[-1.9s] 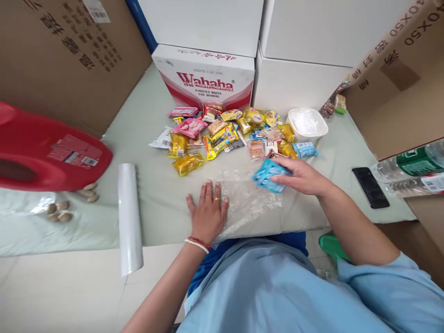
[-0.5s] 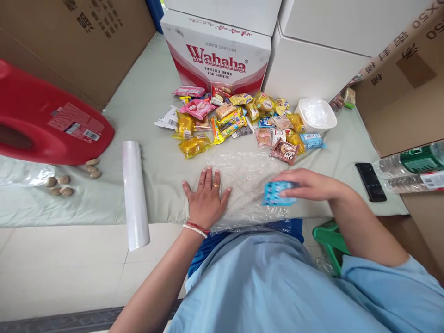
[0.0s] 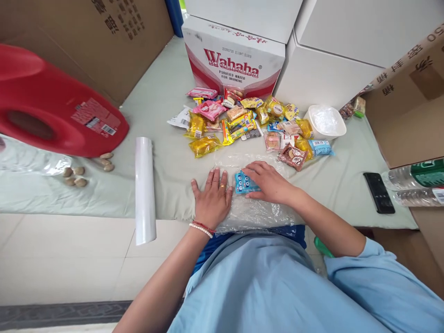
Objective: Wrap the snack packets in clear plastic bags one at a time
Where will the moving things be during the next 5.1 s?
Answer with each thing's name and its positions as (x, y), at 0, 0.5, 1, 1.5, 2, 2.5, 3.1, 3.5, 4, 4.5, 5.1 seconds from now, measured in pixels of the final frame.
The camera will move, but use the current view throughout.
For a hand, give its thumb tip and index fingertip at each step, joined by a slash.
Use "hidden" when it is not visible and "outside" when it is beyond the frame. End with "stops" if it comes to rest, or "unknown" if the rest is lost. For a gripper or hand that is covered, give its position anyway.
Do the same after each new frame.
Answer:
clear plastic bag: (255, 201) (252, 199) (253, 198) (256, 193) (249, 191) (255, 193) (250, 178) (252, 177) (250, 185) (252, 187) (254, 182)
left hand: (230, 187)/(227, 172) (231, 188)/(227, 172) (231, 188)/(227, 172) (230, 187)/(227, 171) (222, 188)/(219, 171) (210, 221)/(217, 221) (206, 169)/(203, 164) (241, 189)/(247, 182) (237, 192)/(241, 195) (225, 184)/(217, 183) (247, 194)/(251, 192)
right hand: (247, 192)/(241, 171) (245, 194)/(235, 175) (250, 195)/(243, 176) (247, 196)/(241, 175) (268, 184)/(262, 184) (284, 225)/(276, 223) (284, 172)/(282, 166) (248, 162)/(248, 152) (250, 192)/(238, 186) (240, 207)/(231, 196) (266, 178)/(267, 169)

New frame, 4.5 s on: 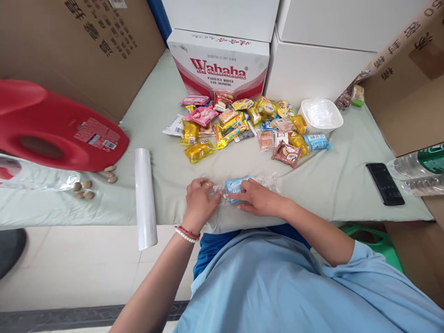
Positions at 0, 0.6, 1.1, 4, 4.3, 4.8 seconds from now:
stack of blue snack packets: (237, 189) (237, 182) (230, 182) hidden (350, 110) (350, 110)
clear plastic bag: (243, 188) (247, 182) (232, 182) hidden (350, 110) (350, 110)
clear plastic bag: hidden hidden hidden hidden (277, 167) (255, 191)
left hand: (220, 186)/(213, 186) (243, 195)/(247, 192) (244, 205)/(247, 203) (225, 200)/(228, 199) (242, 202)/(242, 191) (246, 195)/(249, 197)
right hand: (237, 208)/(227, 198) (261, 178)/(262, 168) (236, 181)/(231, 181) unknown

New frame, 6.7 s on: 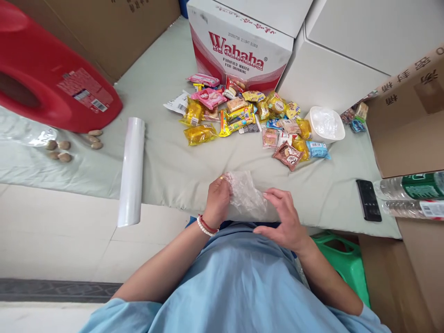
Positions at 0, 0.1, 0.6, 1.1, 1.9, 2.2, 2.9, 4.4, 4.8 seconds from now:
clear plastic bag: (244, 191) (242, 189) (259, 203) (246, 190) (244, 169) (241, 169) (241, 167) (237, 187) (235, 187)
blue snack packet: (273, 124) (273, 124) (273, 124) (273, 124) (273, 124) (273, 124) (273, 124) (273, 124) (266, 130)
left hand: (233, 175)/(231, 189) (230, 175)/(231, 190) (230, 195)/(227, 198) (218, 176)/(210, 183) (211, 144)/(208, 152) (215, 145)/(210, 151) (218, 143)/(215, 147) (227, 180)/(226, 161) (226, 180)/(225, 162)
right hand: (251, 226)/(258, 198) (248, 218)/(246, 203) (286, 174)/(284, 174) (292, 162)/(294, 164) (273, 208)/(268, 193) (265, 195)/(266, 180) (246, 170)/(252, 166) (270, 134)/(265, 135) (274, 124)/(272, 124)

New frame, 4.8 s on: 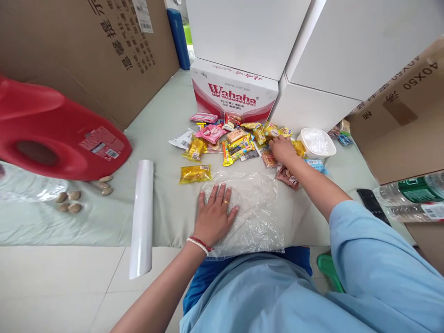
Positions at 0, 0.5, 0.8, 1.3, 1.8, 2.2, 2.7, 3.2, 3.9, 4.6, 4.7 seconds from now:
blue snack packet: (268, 154) (261, 164) (241, 207) (240, 208) (240, 208) (240, 208) hidden hidden hidden hidden hidden
blue snack packet: hidden hidden hidden hidden (244, 144) (265, 172) (241, 207) (241, 207) (241, 207) hidden hidden
blue snack packet: hidden hidden hidden hidden hidden hidden hidden hidden (265, 147) (242, 205) (242, 205)
left hand: (237, 207)/(233, 188) (235, 206)/(232, 189) (225, 205)/(230, 188) (222, 207)/(223, 190) stops
right hand: (274, 147)/(271, 147) (270, 162)/(265, 162) (240, 227)/(237, 225) (258, 139)/(252, 140) (253, 144)/(252, 143) (271, 168)/(273, 169) (260, 195)/(261, 201) unknown

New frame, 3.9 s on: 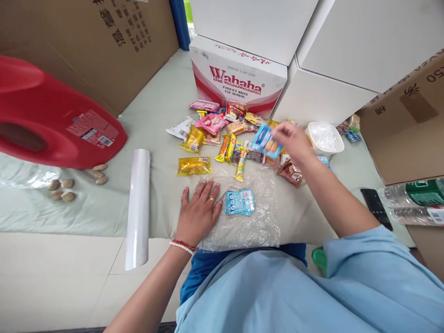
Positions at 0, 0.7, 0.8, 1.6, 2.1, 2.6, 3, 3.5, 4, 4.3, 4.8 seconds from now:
clear plastic bag: (243, 210) (243, 211) (244, 211) (243, 209) (243, 211) (243, 212) (242, 212) (238, 209) (240, 203) (234, 192) (240, 196)
blue snack packet: (267, 142) (241, 201) (241, 201) (241, 201) (239, 199) (241, 198) (236, 201) (241, 203) (241, 203) (241, 203) (244, 202)
right hand: (270, 131)/(272, 135) (272, 134)/(277, 138) (264, 135)/(270, 137) (265, 164)/(257, 162) (243, 216)/(232, 208) (242, 211)/(237, 192) (237, 215)/(231, 194) (266, 252)/(258, 237) (278, 215)/(275, 216) (269, 188)/(268, 188) (245, 179)/(248, 168)

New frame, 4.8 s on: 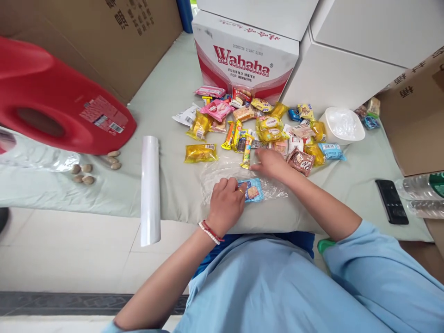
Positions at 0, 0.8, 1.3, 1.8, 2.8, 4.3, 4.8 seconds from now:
clear plastic bag: (246, 183) (244, 193) (243, 193) (256, 192) (237, 191) (369, 113) (375, 113)
blue snack packet: (250, 191) (242, 194) (241, 194) (244, 191) (237, 191) (369, 113) (375, 113)
blue snack packet: (250, 191) (242, 194) (241, 194) (244, 191) (237, 191) (369, 113) (375, 113)
blue snack packet: (250, 190) (242, 193) (241, 194) (244, 191) (237, 191) (369, 113) (375, 113)
left hand: (244, 193)/(247, 186) (218, 187)/(221, 187) (229, 195)/(226, 194) (251, 202)/(252, 190) (243, 195)/(236, 188) unknown
right hand: (251, 167)/(255, 156) (253, 201)/(238, 201) (251, 203)/(238, 203) (269, 188)/(267, 180) (244, 189)/(243, 189) (362, 119)/(365, 121) (411, 159)/(403, 159)

